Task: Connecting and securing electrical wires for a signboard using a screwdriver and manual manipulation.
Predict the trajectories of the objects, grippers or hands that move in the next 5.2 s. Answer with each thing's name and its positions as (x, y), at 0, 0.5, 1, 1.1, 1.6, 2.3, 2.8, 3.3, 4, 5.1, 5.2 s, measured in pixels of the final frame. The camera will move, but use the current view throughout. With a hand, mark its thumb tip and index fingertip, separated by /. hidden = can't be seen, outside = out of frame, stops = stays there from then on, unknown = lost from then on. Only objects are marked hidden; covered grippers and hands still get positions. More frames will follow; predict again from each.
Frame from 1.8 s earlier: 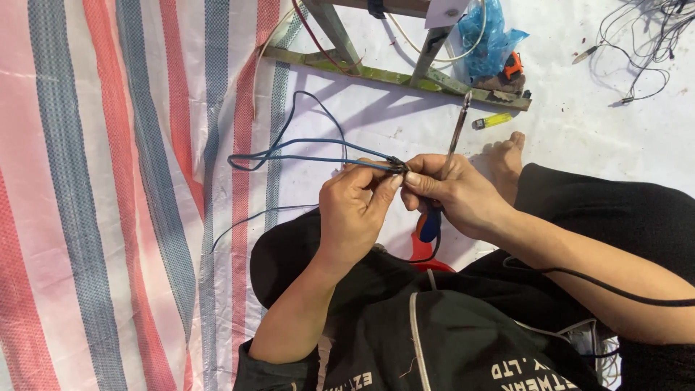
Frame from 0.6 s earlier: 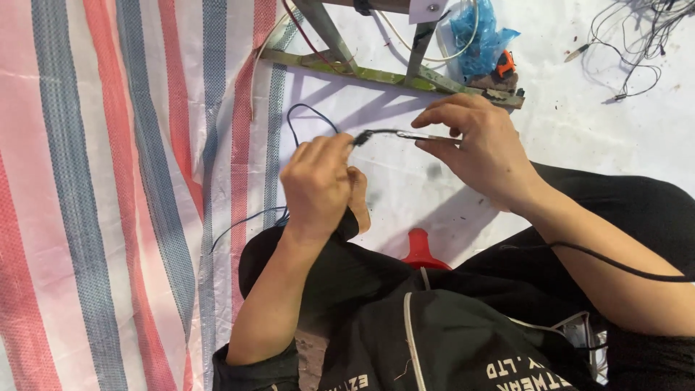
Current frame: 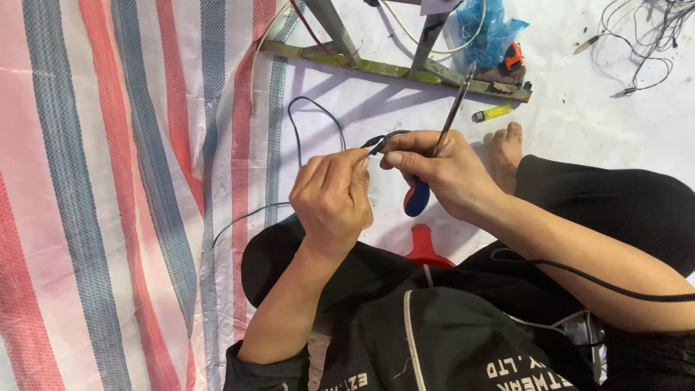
screwdriver-like metal tool with blue and orange handle: (442, 139) (435, 144) (435, 146) (438, 145) (457, 152) (458, 147) (456, 157) (452, 127) (453, 133) (455, 165) (454, 166)
blue wire spliced to a black plug cord: (375, 146) (382, 155) (382, 158) (384, 160) (398, 163) (395, 163) (393, 172) (394, 160) (392, 166) (399, 162) (399, 163)
left hand: (362, 155)/(367, 154) (372, 161)/(376, 164) (377, 171)/(384, 184) (381, 174)/(387, 189) (395, 176)/(397, 176) (392, 168)/(394, 174) (392, 185)/(398, 185) (379, 171)/(391, 166) (394, 177)/(402, 191) (391, 173)/(397, 175) (395, 178)/(400, 181)
right hand: (390, 158)/(384, 148) (384, 165)/(388, 164) (387, 162)/(390, 160) (387, 164)/(389, 160) (407, 163)/(405, 161) (401, 159)/(408, 168) (403, 171)/(406, 179) (401, 151)/(406, 159) (407, 167)/(407, 171) (402, 171)/(410, 175) (403, 177)/(410, 181)

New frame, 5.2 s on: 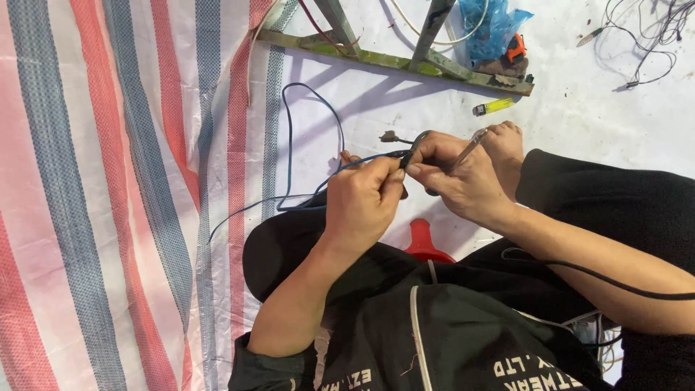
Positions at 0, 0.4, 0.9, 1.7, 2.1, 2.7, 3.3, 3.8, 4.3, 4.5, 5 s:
screwdriver-like metal tool with blue and orange handle: (459, 161) (469, 156) (468, 144) (462, 147) (474, 164) (444, 175) (451, 180) (444, 186) (462, 171) (454, 173) (463, 167)
blue wire spliced to a black plug cord: (403, 157) (409, 161) (413, 169) (410, 169) (409, 165) (405, 163) (405, 161) (406, 164) (407, 159) stops
left hand: (399, 173)/(405, 176) (403, 177)/(408, 175) (404, 178)/(408, 180) (413, 180)/(409, 180) (403, 172)/(403, 171) (398, 173)/(401, 170) (400, 170)/(401, 171) stops
right hand: (407, 172)/(414, 176) (412, 175)/(416, 174) (418, 156)/(419, 177) (417, 159)/(421, 181) (416, 170)/(414, 173) (414, 162)/(411, 165) (416, 164)/(411, 165) (420, 158)/(410, 164) (420, 159)/(411, 161) (419, 158)/(413, 161) (415, 159)/(404, 159)

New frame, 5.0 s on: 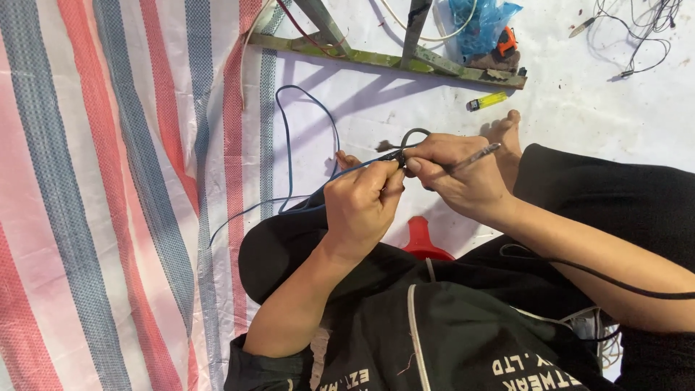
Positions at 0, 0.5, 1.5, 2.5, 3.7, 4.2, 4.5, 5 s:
screwdriver-like metal tool with blue and orange handle: (459, 165) (456, 169) (457, 169) (464, 163) (449, 170) (471, 137) (472, 137) (469, 145)
blue wire spliced to a black plug cord: (399, 157) (398, 158) (401, 157) (402, 155) (402, 152) (409, 152) stops
left hand: (398, 167)/(399, 171) (398, 167)/(399, 169) (398, 168)/(400, 168) (403, 167)/(405, 169) (397, 157)/(402, 160) (407, 163)/(412, 167) (403, 158)/(405, 156) (410, 165)/(409, 148)
right hand: (411, 157)/(400, 158) (408, 159)/(402, 160) (413, 156)/(407, 159) (412, 156)/(407, 159) (414, 155)/(416, 155) (419, 153)/(417, 161) (410, 154)/(411, 152) (415, 155)/(417, 160)

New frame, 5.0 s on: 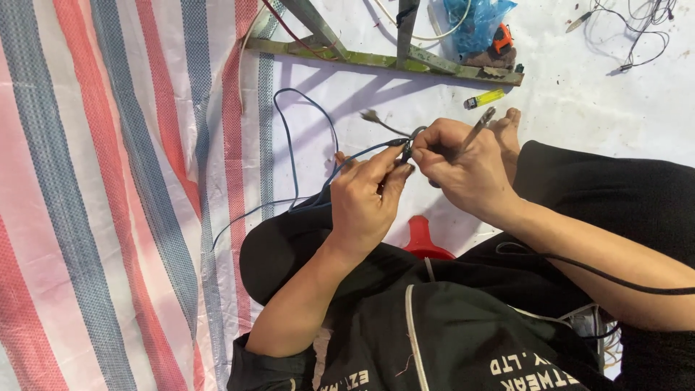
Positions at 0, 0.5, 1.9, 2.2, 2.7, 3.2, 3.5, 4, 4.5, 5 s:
screwdriver-like metal tool with blue and orange handle: (465, 144) (469, 159) (471, 151) (470, 155) (462, 151) (466, 160) (462, 151) (467, 154) (476, 149) (472, 140)
left hand: (406, 165)/(404, 148) (393, 158)/(397, 139) (389, 165)/(401, 151) (395, 164)/(404, 149) (391, 162)/(403, 151) (396, 162)/(403, 155) (401, 162)/(409, 158) (398, 161)/(407, 156) (395, 157)/(402, 152) (402, 158)/(408, 151)

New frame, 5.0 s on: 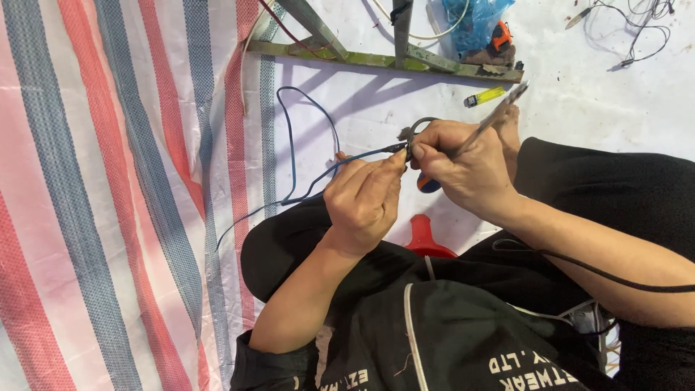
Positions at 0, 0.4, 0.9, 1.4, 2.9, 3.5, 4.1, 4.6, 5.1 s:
screwdriver-like metal tool with blue and orange handle: (471, 139) (472, 138) (471, 140) (464, 128) (460, 129) (465, 129) (469, 135) (467, 131) (460, 142)
blue wire spliced to a black plug cord: (404, 149) (402, 147) (397, 140) (401, 137) (404, 142) (399, 141) (396, 140) (398, 144) (386, 141)
left hand: (399, 158)/(406, 151) (396, 157)/(403, 150) (389, 150)/(398, 142) (393, 145)/(402, 139) (399, 151)/(407, 147) (393, 149)/(402, 142) (391, 149)/(400, 140) (392, 152)/(396, 142) (378, 154)/(384, 135)
right hand: (413, 151)/(411, 161) (410, 149)/(405, 164) (412, 145)/(402, 155) (413, 143)/(413, 144) (412, 142)/(405, 150) (409, 141)/(405, 152) (410, 137)/(402, 152) (403, 145)/(401, 150) (400, 152)/(388, 153)

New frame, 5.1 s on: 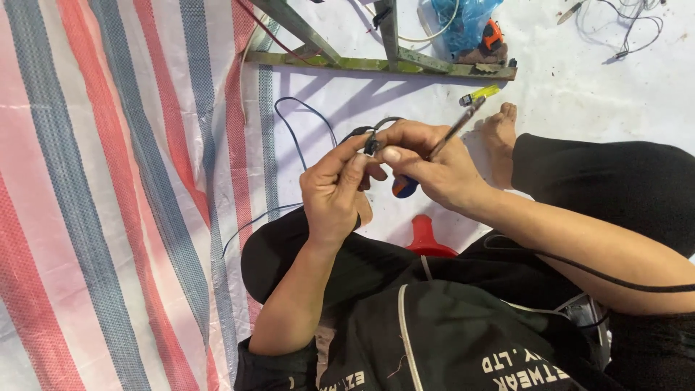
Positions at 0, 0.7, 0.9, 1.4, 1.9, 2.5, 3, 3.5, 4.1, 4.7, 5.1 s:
screwdriver-like metal tool with blue and orange handle: (445, 140) (425, 122) (444, 120) (437, 118) (432, 122) (417, 153) (432, 138) (440, 124) (427, 162) (425, 143) (418, 151)
blue wire spliced to a black plug cord: (371, 143) (367, 131) (373, 131) (384, 136) (380, 139) (377, 154) (377, 176) (387, 164) (390, 177) (392, 160) (398, 169)
left hand: (364, 156)/(369, 137) (362, 156)/(366, 126) (372, 155)/(373, 120) (372, 149)/(380, 142) (374, 145)/(378, 146) (369, 158)/(374, 166) (376, 190)/(377, 192) (353, 194)/(359, 179) (373, 182)/(377, 202) (377, 164)/(380, 129) (393, 189)/(388, 153)
right hand: (386, 153)/(375, 154) (381, 155)/(380, 147) (385, 141)/(384, 135) (389, 142)/(392, 149) (386, 148)/(391, 153) (388, 155)/(387, 155) (385, 176)/(403, 190) (391, 159)/(406, 174) (413, 178)/(418, 178) (411, 164)/(411, 144) (409, 167)/(413, 154)

